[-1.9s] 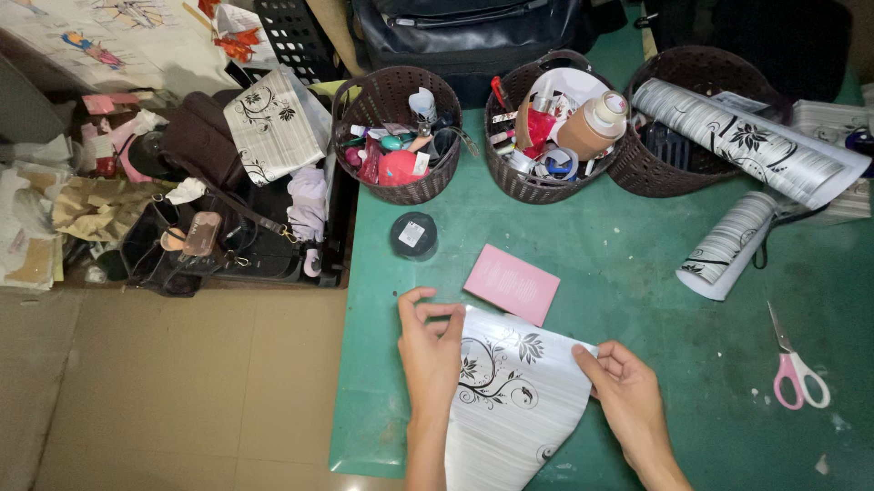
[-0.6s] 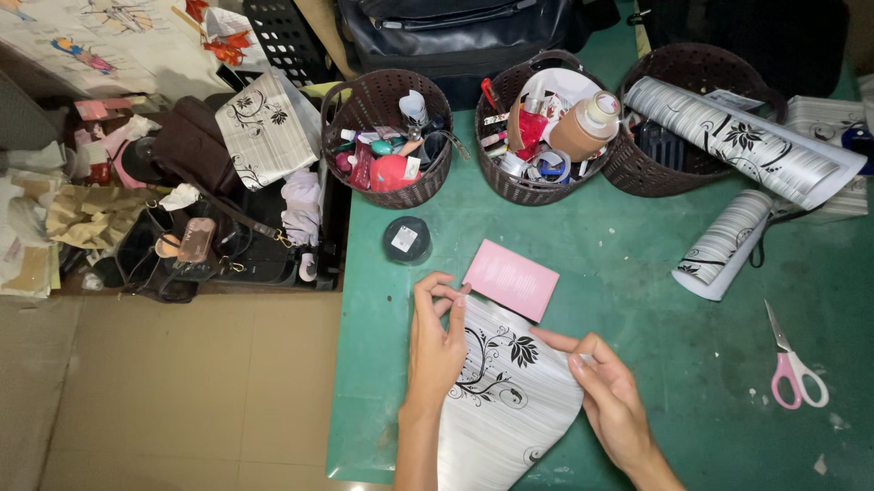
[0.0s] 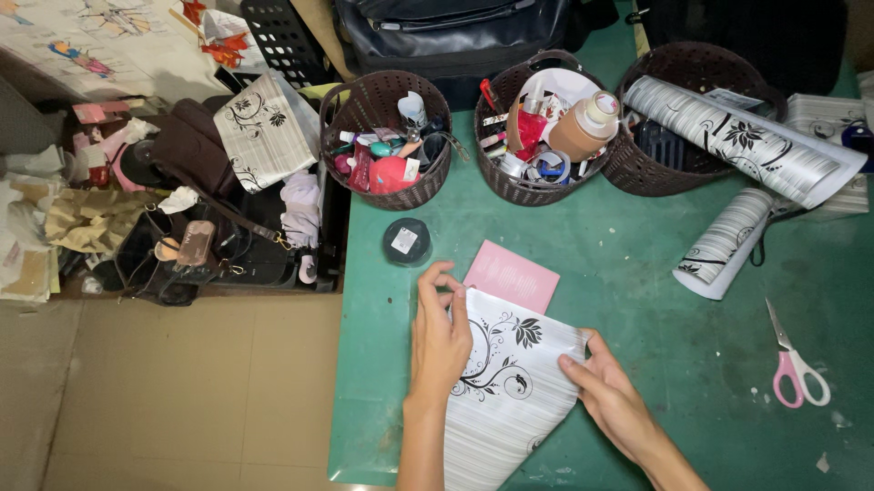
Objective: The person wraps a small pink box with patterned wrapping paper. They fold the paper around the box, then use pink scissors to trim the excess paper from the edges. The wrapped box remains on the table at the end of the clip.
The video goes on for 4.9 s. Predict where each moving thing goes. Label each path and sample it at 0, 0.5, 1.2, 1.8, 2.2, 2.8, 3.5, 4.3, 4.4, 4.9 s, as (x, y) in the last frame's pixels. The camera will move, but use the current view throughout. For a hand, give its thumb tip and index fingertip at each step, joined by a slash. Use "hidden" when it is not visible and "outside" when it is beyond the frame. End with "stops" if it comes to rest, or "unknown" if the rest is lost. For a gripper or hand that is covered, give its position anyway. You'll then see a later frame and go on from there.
left hand: (460, 292)/(447, 263) (459, 293)/(447, 262) (462, 288)/(450, 256) (465, 286)/(442, 251) (465, 285)/(442, 249) (467, 285)/(445, 249) (467, 280)/(447, 245) (469, 282)/(439, 241) (470, 282)/(438, 241) (472, 283)/(451, 243)
right hand: (565, 357)/(554, 336) (563, 357)/(556, 338) (555, 354)/(550, 336) (557, 355)/(554, 338) (555, 355)/(554, 338) (552, 360)/(551, 344) (549, 360)/(548, 344) (548, 359)/(549, 343) (554, 356)/(552, 343) (574, 340)/(566, 346)

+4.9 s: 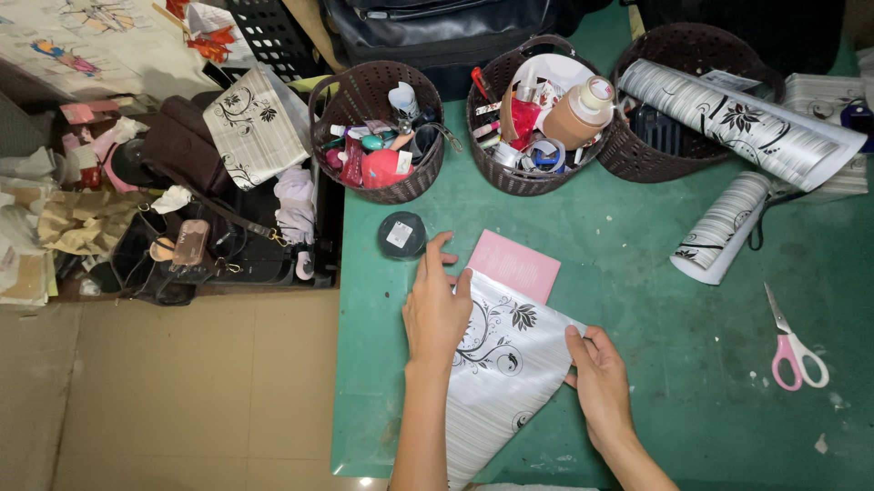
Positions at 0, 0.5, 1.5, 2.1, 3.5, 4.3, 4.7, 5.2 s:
small pink box: (515, 266) (515, 266) (515, 266) (512, 265) (566, 269) (572, 301) (581, 334) (566, 364)
silver floral wrapping paper sheet: (498, 368) (500, 367) (496, 369) (470, 361) (445, 279) (461, 253) (511, 258) (535, 277)
left hand: (468, 275)/(446, 236) (469, 274)/(477, 272) (510, 297)/(483, 285) (507, 306)/(488, 279) (528, 283)/(514, 245) (588, 327)/(520, 252) (504, 311)/(529, 282) (445, 308)/(529, 295)
right hand: (572, 330)/(565, 336) (570, 327)/(562, 335) (573, 316)/(594, 291) (525, 267)/(532, 256) (581, 280)/(576, 274) (564, 354)/(599, 312) (577, 385)/(636, 311) (587, 413)/(590, 346)

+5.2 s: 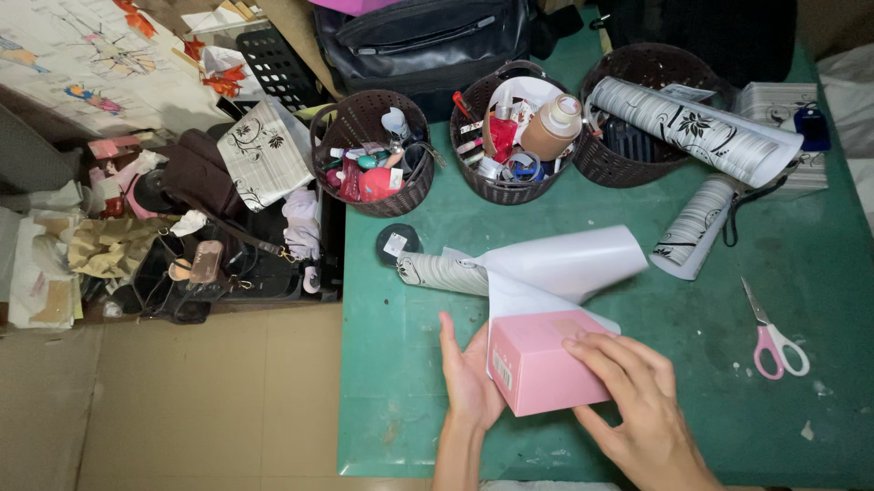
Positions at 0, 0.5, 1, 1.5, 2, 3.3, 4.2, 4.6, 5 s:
small pink box: (549, 361) (555, 385) (555, 391) (556, 407) (551, 400) (552, 396) (550, 393) (543, 382) (543, 374)
silver floral wrapping paper sheet: (522, 284) (528, 309) (514, 308) (514, 323) (509, 324) (532, 337) (526, 328) (523, 319) (521, 318)
white backing paper sheet: (567, 265) (562, 286) (532, 283) (518, 303) (514, 293) (524, 277) (491, 245) (504, 244) (504, 244)
left hand: (438, 316)/(520, 303) (427, 310)/(509, 299) (428, 279)/(494, 273) (442, 261)/(467, 257) (440, 251)/(454, 247) (492, 280)/(485, 272) (449, 230)/(437, 228) (471, 236)/(460, 231) (473, 233)/(464, 227)
right hand: (576, 412)/(573, 345) (595, 430)/(569, 379) (599, 418)/(561, 371) (595, 416)/(553, 371) (587, 415)/(535, 359) (588, 410)/(534, 361) (585, 407)/(528, 358) (575, 398)/(521, 341) (565, 380)/(521, 335)

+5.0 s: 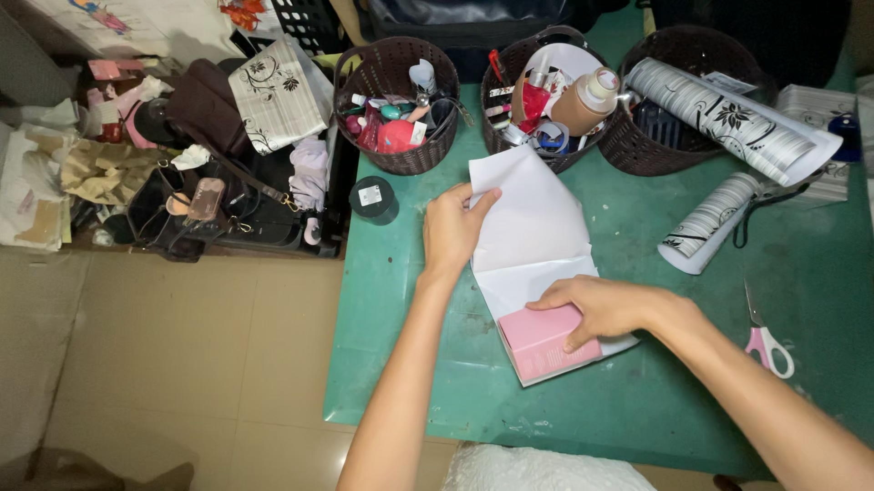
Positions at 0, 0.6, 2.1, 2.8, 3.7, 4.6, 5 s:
small pink box: (549, 342) (544, 336) (527, 319) (523, 321) (528, 322) (538, 329) (537, 330)
silver floral wrapping paper sheet: (534, 286) (523, 286) (507, 288) (515, 288) (530, 298) (542, 306) (539, 307)
white backing paper sheet: (529, 209) (516, 207) (522, 207) (523, 209) (530, 201) (544, 158) (543, 153)
left hand: (499, 193)/(490, 187) (490, 183)/(480, 177) (506, 190)/(500, 182) (506, 194)/(502, 182) (497, 173)/(491, 161) (513, 114)/(508, 100) (516, 102)/(511, 89)
right hand: (568, 352)/(529, 304) (566, 340)/(524, 305) (542, 314)/(526, 294) (554, 340)/(514, 297) (558, 346)/(521, 294) stops

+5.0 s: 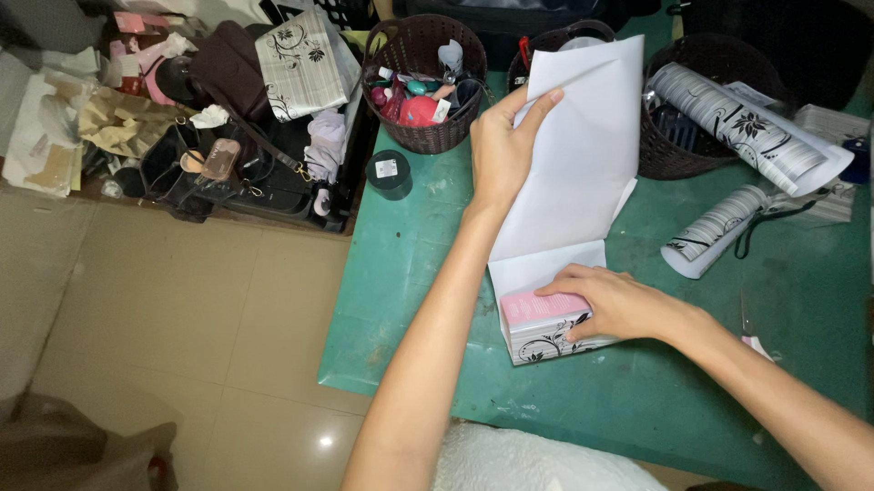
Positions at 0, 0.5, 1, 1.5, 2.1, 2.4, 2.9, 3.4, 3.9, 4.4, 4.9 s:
small pink box: (546, 322) (544, 318) (542, 314) (539, 304) (538, 303) (539, 296) (538, 289) (540, 292) (537, 287) (536, 285) (536, 279)
silver floral wrapping paper sheet: (550, 300) (555, 301) (556, 302) (552, 294) (559, 289) (558, 287) (558, 279) (559, 281) (556, 278) (556, 276) (554, 270)
white backing paper sheet: (575, 147) (584, 143) (595, 139) (593, 138) (591, 141) (596, 139) (594, 121) (601, 116) (610, 114) (612, 113) (609, 104)
left hand: (557, 94)/(552, 82) (570, 91)/(565, 77) (580, 87)/(573, 69) (578, 86)/(572, 67) (576, 89)/(570, 72) (579, 88)/(573, 68) (572, 67)/(571, 48) (579, 56)/(577, 38) (588, 57)/(588, 40) (592, 61)/(589, 44) (585, 50)/(583, 29)
right hand: (569, 344)/(535, 289) (571, 335)/(538, 285) (567, 328)/(530, 284) (560, 308)/(532, 273) (535, 348)/(534, 293) (548, 335)/(530, 285) (555, 301)/(528, 265) (559, 303)/(529, 267) (553, 317)/(519, 257) (553, 316)/(519, 259) (555, 310)/(512, 247)

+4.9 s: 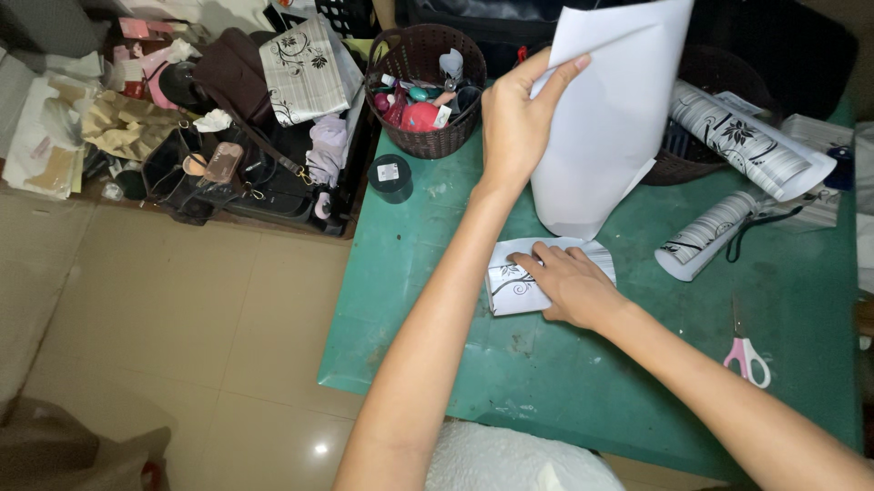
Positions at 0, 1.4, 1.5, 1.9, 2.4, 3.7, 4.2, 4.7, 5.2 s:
small pink box: (533, 285) (539, 290) (541, 293) (550, 318) (554, 331) (559, 339) (559, 345) (558, 347) (558, 335)
silver floral wrapping paper sheet: (550, 277) (555, 283) (558, 285) (567, 308) (568, 320) (578, 332) (577, 337) (577, 338) (579, 325)
white backing paper sheet: (604, 116) (558, 105) (560, 107) (548, 118) stops
left hand: (580, 65)/(579, 44) (544, 103)/(481, 25) (539, 113)/(492, 47) (535, 342)/(540, 290) (522, 361)/(531, 298) (588, 382)/(605, 327) (583, 388)/(608, 338) (580, 389)/(607, 338) (574, 368)/(595, 318)
right hand: (551, 317)/(509, 254) (555, 325)/(523, 263) (556, 328)/(526, 268) (555, 353)/(539, 288) (570, 330)/(578, 280) (616, 301)/(622, 277) (617, 306)/(621, 281) (622, 303)/(622, 284) (634, 285)/(628, 272)

